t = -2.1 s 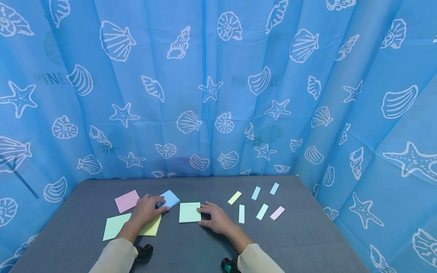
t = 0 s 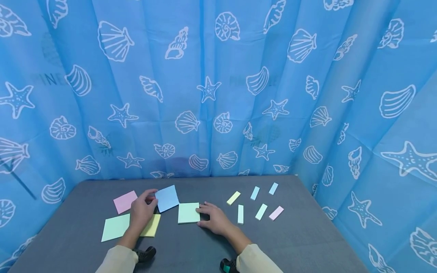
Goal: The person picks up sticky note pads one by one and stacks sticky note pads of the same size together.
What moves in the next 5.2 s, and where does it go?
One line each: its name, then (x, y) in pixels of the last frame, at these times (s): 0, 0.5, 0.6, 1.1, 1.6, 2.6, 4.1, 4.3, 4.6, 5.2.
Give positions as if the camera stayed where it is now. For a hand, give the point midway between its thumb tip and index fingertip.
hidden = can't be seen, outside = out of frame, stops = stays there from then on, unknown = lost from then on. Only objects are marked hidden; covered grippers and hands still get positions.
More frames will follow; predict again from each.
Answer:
blue square sticky note pad: (167, 199) (170, 192) (172, 193) (181, 211) (185, 212) (188, 211) stops
left hand: (160, 195) (162, 191) (165, 192) (175, 203) (179, 208) (187, 219) (186, 221) (186, 222) (186, 221) (178, 219)

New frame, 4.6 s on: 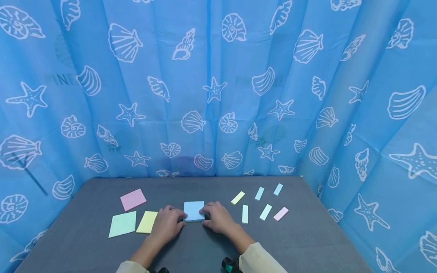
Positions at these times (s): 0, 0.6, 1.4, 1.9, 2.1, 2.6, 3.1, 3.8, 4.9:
yellow square sticky note pad: (148, 222) (148, 222) (153, 220) (155, 220) (156, 219) (159, 212) (158, 212) (159, 214) (164, 212)
left hand: (191, 220) (183, 217) (165, 224) (162, 225) (163, 223) (166, 217) (166, 216) (166, 221) (169, 220)

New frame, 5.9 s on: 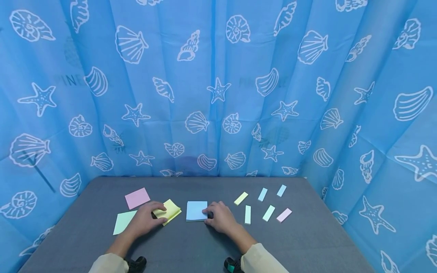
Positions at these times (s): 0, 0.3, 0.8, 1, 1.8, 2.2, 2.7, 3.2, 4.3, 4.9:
yellow square sticky note pad: (167, 211) (167, 211) (167, 212) (167, 212) (168, 211) (166, 208) (171, 205) (183, 211) (192, 211) (196, 210)
left hand: (171, 215) (173, 217) (165, 213) (165, 214) (164, 211) (161, 205) (163, 203) (176, 204) (191, 213) (195, 215)

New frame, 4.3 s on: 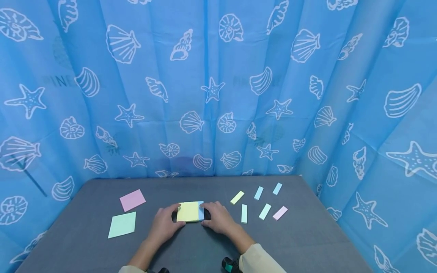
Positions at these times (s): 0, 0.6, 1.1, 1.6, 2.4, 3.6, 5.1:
pink square sticky note pad: (132, 200) (132, 200) (132, 200) (132, 200) (132, 200) (137, 200) (146, 202)
left hand: (187, 214) (191, 215) (191, 218) (190, 219) (185, 217) (150, 199) (160, 206)

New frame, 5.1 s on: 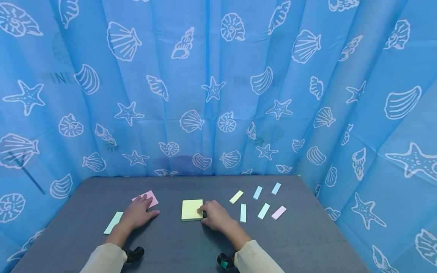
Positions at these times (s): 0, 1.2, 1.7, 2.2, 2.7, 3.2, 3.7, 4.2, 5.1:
pink square sticky note pad: (145, 201) (152, 205) stops
left hand: (159, 205) (162, 209) (162, 209) (162, 209) (161, 206) (161, 208) (158, 210) (151, 212) (146, 207)

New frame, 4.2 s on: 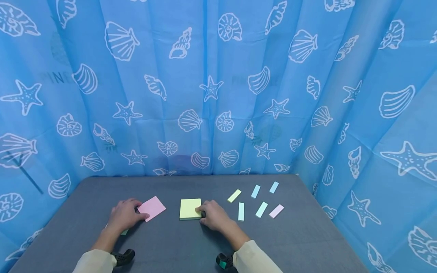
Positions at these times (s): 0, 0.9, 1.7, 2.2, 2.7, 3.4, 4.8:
pink square sticky note pad: (152, 209) (151, 208) (157, 205) (170, 209) (181, 207) (184, 206) (191, 207)
left hand: (149, 211) (145, 206) (147, 201) (160, 204) (173, 202) (187, 213) (189, 214)

